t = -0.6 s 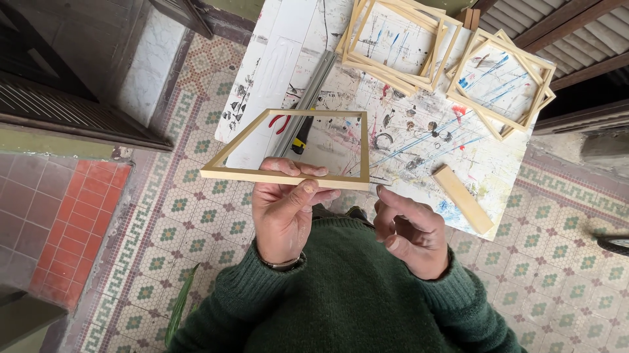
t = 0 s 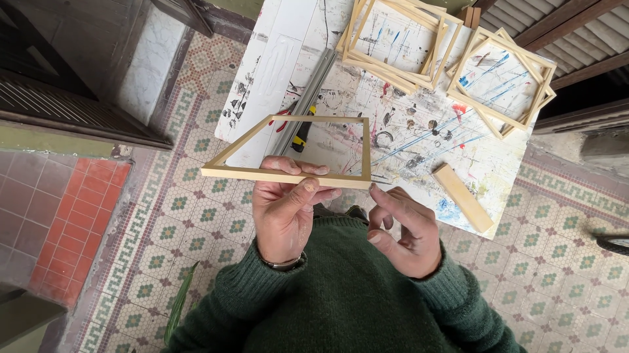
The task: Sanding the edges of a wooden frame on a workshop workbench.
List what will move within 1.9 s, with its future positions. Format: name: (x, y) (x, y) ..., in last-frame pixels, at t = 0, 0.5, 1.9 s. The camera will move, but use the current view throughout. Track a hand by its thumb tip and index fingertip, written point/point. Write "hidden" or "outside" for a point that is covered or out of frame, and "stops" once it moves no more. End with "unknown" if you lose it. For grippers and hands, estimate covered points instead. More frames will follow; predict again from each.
right hand: (369, 236)/(375, 189) (372, 225)/(384, 180) (364, 246)/(418, 212)

